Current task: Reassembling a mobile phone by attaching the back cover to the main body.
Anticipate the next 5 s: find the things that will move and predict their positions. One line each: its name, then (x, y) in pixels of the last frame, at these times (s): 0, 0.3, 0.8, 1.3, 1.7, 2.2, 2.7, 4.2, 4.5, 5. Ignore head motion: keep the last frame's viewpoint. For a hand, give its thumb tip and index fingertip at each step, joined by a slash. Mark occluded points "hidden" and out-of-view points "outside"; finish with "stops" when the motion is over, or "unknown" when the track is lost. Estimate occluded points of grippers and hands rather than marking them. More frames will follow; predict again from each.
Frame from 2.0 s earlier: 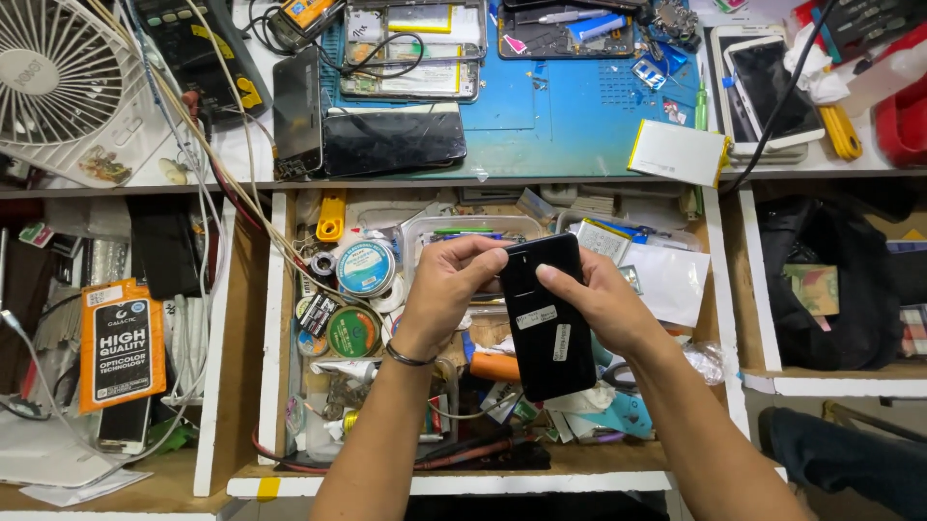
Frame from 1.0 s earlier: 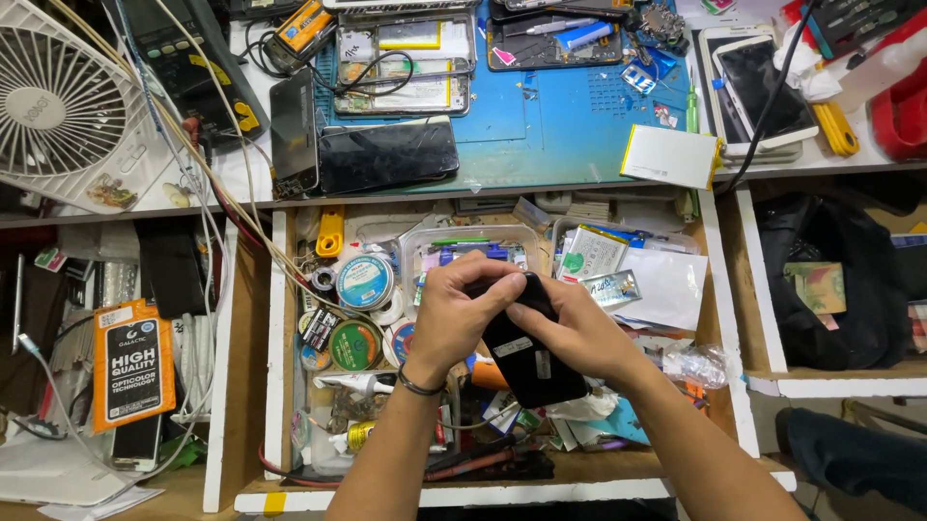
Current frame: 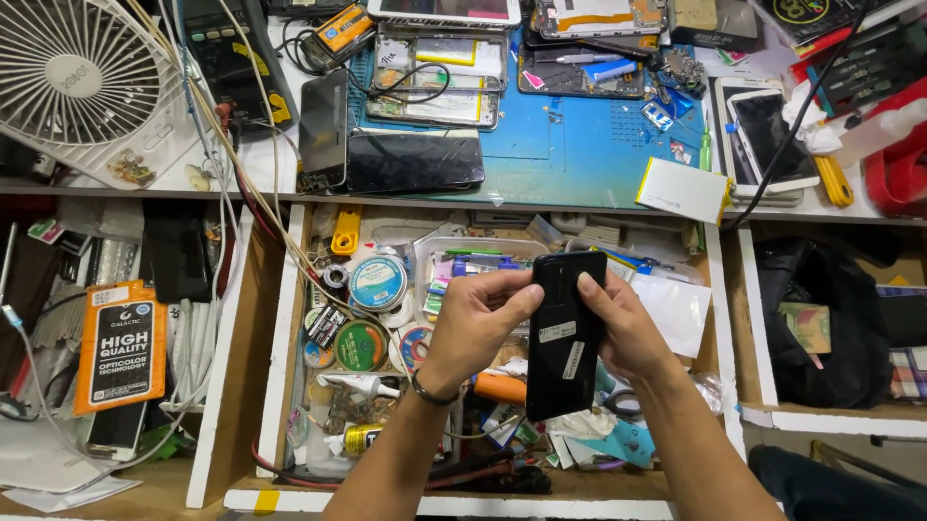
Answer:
black smartphone: (565, 336) (563, 333) (556, 337) (563, 327) (569, 303) (612, 299) (579, 297) (605, 281) (593, 293) (609, 305)
left hand: (542, 290)/(552, 273) (542, 293)/(550, 272) (527, 278)/(538, 277) (540, 298)/(544, 264) (556, 314)/(554, 266) (577, 339)/(575, 311) (547, 299)/(547, 296) (547, 303)/(549, 280) (550, 304)/(556, 286) (559, 299)/(568, 293)
right hand: (581, 275)/(561, 277) (579, 274)/(561, 278) (566, 278)/(554, 285) (571, 279)/(564, 275) (586, 273)/(587, 257) (642, 280)/(632, 265) (604, 269)/(590, 258) (621, 280)/(607, 255) (605, 282)/(587, 262) (679, 307)/(573, 235)

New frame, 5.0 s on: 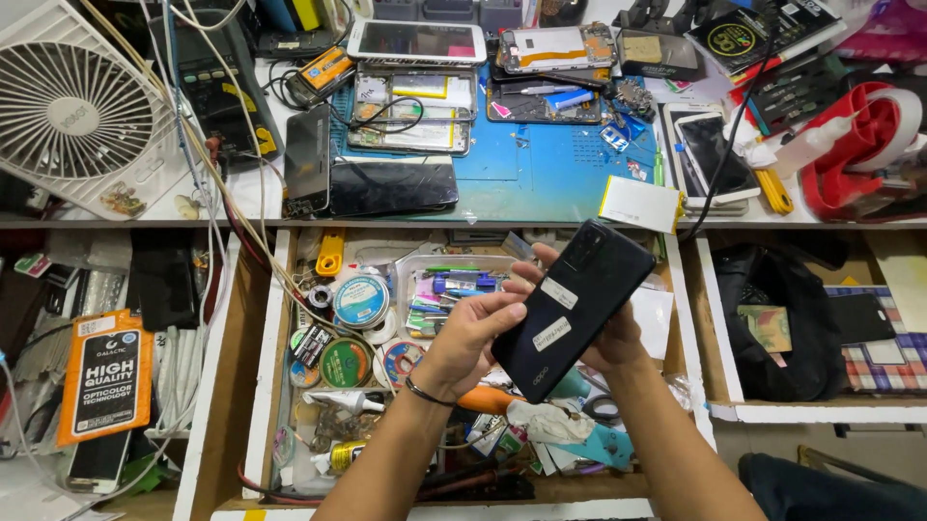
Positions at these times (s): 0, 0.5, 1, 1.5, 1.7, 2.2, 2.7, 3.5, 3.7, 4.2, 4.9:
black smartphone: (572, 310) (570, 305) (585, 270) (622, 266) (616, 272) (609, 282) (619, 293) (607, 297) (605, 295) (607, 290) (608, 299)
left hand: (528, 306)/(536, 301) (552, 320)/(557, 332) (535, 327)/(534, 293) (567, 345)/(558, 304) (566, 342)/(553, 306) (554, 328)/(550, 315) (557, 326)/(558, 315) (553, 327)/(561, 311) (552, 328)/(563, 312) (556, 329)/(565, 311) (553, 343)/(568, 329)
right hand: (631, 306)/(538, 247) (586, 298)/(569, 295) (598, 260)/(588, 256) (643, 263)/(619, 268) (637, 274)/(619, 274) (629, 279)/(612, 280) (627, 298)/(615, 288) (594, 314)/(588, 302) (595, 311)/(586, 302) (597, 306)/(588, 300) (595, 312)/(592, 308)

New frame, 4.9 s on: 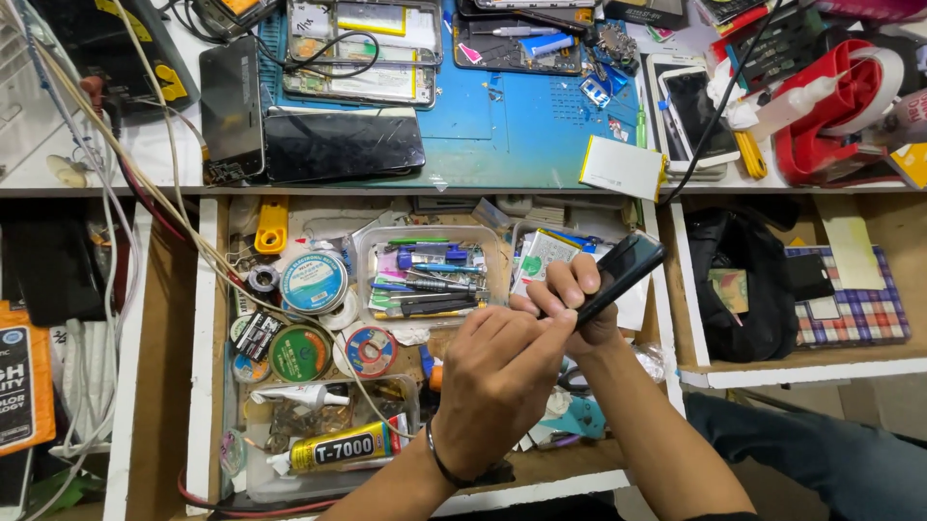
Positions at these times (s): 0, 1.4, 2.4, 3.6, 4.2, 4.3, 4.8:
black smartphone: (614, 281) (588, 292) (715, 303) (721, 312) (652, 302) (636, 304) (646, 274)
crumpled white tissue: (558, 402) (558, 402) (560, 415) (523, 442) (651, 352) (706, 338) (688, 311)
left hand: (556, 334)/(573, 318) (530, 330)/(529, 239) (515, 407)/(520, 413) (510, 396)/(483, 411) (607, 340)/(611, 326) (644, 329)/(656, 316) (653, 346)/(669, 318)
right hand: (594, 293)/(592, 289) (613, 278)/(596, 270) (728, 272)/(733, 278) (727, 291)/(736, 291) (682, 296)/(654, 274) (667, 288)/(641, 270) (642, 289)/(623, 284)

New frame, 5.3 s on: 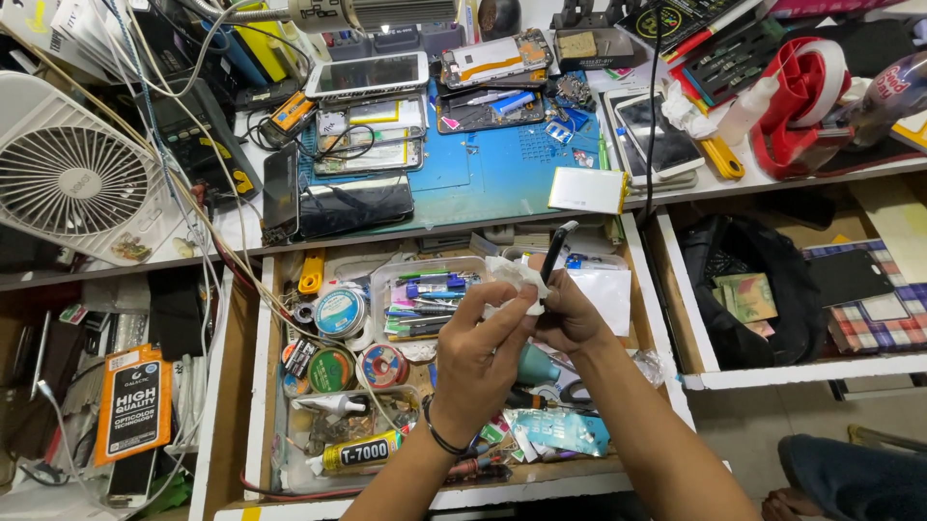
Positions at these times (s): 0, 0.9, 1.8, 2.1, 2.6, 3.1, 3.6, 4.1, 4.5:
black smartphone: (550, 269) (575, 302) (538, 285) (541, 271) (543, 297) (565, 310) (558, 292) (542, 301) (551, 314)
crumpled white tissue: (514, 282) (469, 384) hidden hidden (460, 388) stops
left hand: (528, 314)/(536, 291) (466, 370)/(458, 362) (542, 350)/(517, 276) (551, 325)/(532, 264) (480, 295)/(500, 255) (484, 302)/(498, 279) (560, 346)/(552, 294) (503, 323)/(521, 276) (508, 340)/(526, 315)
right hand: (546, 295)/(532, 282) (586, 287)/(572, 284) (558, 272)/(543, 273) (545, 274)/(534, 271) (563, 275)/(548, 274) (582, 294)/(565, 287) (565, 292)/(548, 291) (556, 284)/(543, 284) (565, 296)/(548, 296)

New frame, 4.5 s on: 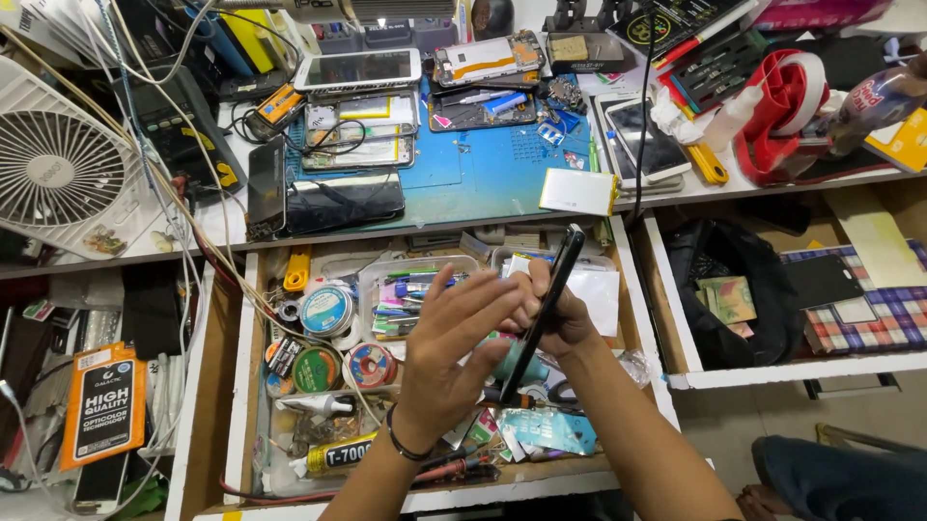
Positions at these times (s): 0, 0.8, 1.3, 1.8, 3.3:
black smartphone: (543, 314) (545, 310) (541, 288) (514, 277) (425, 248)
left hand: (503, 340)/(520, 315) (499, 307)/(510, 275) (427, 291)/(444, 260) (496, 316)/(461, 246) (414, 277)/(382, 221)
right hand: (557, 297)/(541, 296) (567, 290)/(546, 285) (560, 266)/(545, 264) (514, 256)/(517, 257) (542, 243)/(526, 213)

